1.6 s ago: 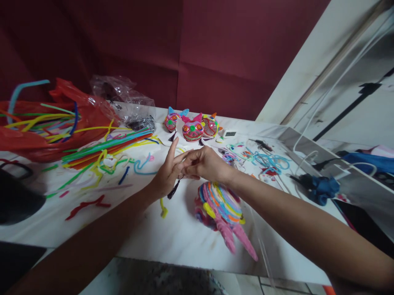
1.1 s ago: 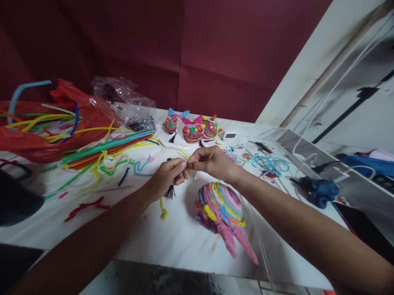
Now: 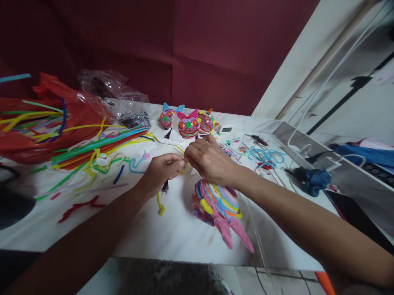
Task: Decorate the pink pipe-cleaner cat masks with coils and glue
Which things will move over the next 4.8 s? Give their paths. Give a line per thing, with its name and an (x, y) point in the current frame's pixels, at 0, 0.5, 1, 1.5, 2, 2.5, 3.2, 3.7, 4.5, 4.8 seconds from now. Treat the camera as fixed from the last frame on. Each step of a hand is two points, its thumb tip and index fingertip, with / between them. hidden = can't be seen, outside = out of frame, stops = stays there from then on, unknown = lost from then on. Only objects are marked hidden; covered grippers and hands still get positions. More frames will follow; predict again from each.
dark purple tassel: (166, 185) (171, 166) (181, 190) hidden hidden hidden hidden hidden hidden hidden
left hand: (189, 164)/(182, 167) (184, 165)/(184, 166) (202, 191)/(201, 197) (199, 199)/(210, 202) (197, 199)/(206, 199) (198, 197)/(207, 198) (198, 196)/(209, 198) (197, 190)/(213, 185) (199, 186)/(203, 187) (196, 187)/(202, 189)
right hand: (186, 158)/(187, 164) (189, 160)/(189, 165) (250, 188)/(246, 195) (267, 215)/(259, 217) (265, 215)/(257, 215) (264, 216)/(257, 216) (251, 218)/(246, 217) (223, 193)/(218, 203) (213, 184)/(208, 192) (209, 184)/(210, 195)

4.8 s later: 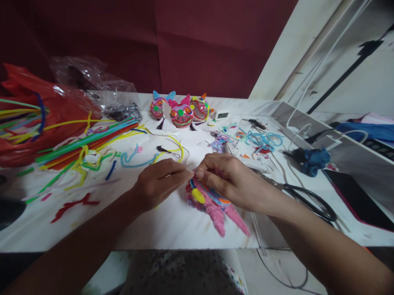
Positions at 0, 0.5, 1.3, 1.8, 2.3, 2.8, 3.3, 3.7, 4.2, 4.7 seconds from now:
large pink striped pipe-cleaner cat mask: (208, 197) (208, 197) (208, 197) (207, 190) (206, 190) (206, 189) (206, 189) (207, 189) (213, 191) (215, 190)
left hand: (186, 178)/(193, 179) (189, 184)/(196, 185) (188, 189)/(197, 189) (191, 190)/(194, 194) (193, 192)/(196, 193) (192, 192)/(194, 194) (192, 191)/(195, 194) stops
right hand: (201, 173)/(201, 184) (213, 173)/(215, 186) (214, 176)/(214, 187) (217, 189)/(199, 195) (213, 192)/(196, 198) (214, 192)/(198, 201) (217, 192)/(200, 198) (216, 193)/(200, 199) (245, 199)/(227, 183) (220, 214)/(229, 176)

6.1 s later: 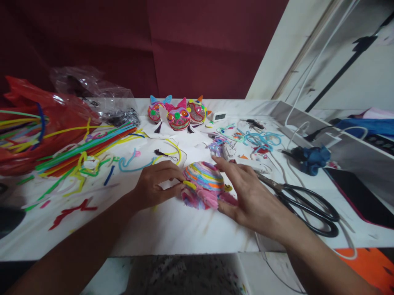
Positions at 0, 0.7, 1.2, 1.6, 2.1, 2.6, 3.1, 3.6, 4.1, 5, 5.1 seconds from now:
large pink striped pipe-cleaner cat mask: (203, 185) (199, 179) (198, 178) stops
dark purple tassel: (170, 182) (163, 173) (163, 172) (164, 170) (164, 169) (164, 168) hidden hidden hidden hidden hidden
left hand: (184, 181)/(186, 183) (182, 173)/(179, 174) (183, 171)/(177, 172) (181, 169)/(176, 171) (180, 168)/(175, 170) stops
right hand: (215, 195)/(207, 159) (206, 185)/(201, 149) (205, 169)/(201, 148) (214, 159)/(203, 148) (214, 153)/(204, 148) (220, 152)/(211, 148) (217, 170)/(212, 151) (214, 175)/(208, 153) (210, 174)/(205, 155) stops

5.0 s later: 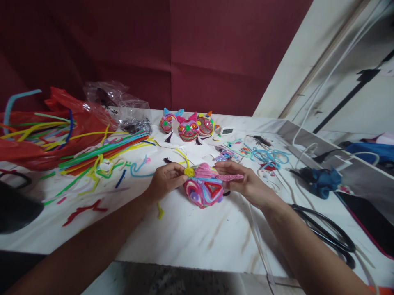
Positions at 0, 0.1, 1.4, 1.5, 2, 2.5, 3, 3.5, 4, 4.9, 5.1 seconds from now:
left hand: (191, 179)/(183, 176) (191, 179)/(183, 176) (187, 179)/(179, 167) (186, 179)/(179, 167) (179, 180)/(181, 159) (191, 212)/(192, 159) (195, 208)/(190, 155) (196, 206)/(190, 154) (197, 212)/(191, 153) (197, 207)/(188, 152) (198, 207)/(190, 152)

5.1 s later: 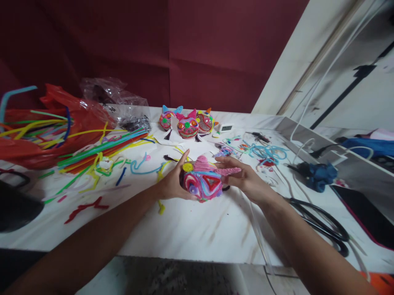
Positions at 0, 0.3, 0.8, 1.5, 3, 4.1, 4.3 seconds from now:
large pink striped pipe-cleaner cat mask: (203, 179) (202, 179) (201, 178) (200, 173) stops
left hand: (199, 202)/(190, 149) (199, 202)/(191, 149) (197, 199)/(191, 150) (196, 195)/(185, 146) (196, 192)/(183, 146) stops
right hand: (217, 179)/(214, 162) (218, 181)/(214, 160) (231, 181)/(229, 161) (228, 206)/(226, 188) (258, 184)/(252, 177) unknown

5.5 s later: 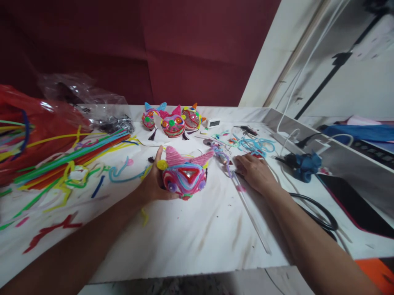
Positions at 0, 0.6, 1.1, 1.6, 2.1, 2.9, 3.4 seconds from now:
large pink striped pipe-cleaner cat mask: (184, 175) (182, 172) (179, 168) (178, 168) (179, 170) (180, 172) (180, 173)
left hand: (180, 197)/(167, 146) (179, 197)/(165, 144) (176, 190)/(157, 140) (176, 191)/(160, 143) (180, 190)/(161, 145) (177, 194)/(162, 147) (175, 194)/(161, 148)

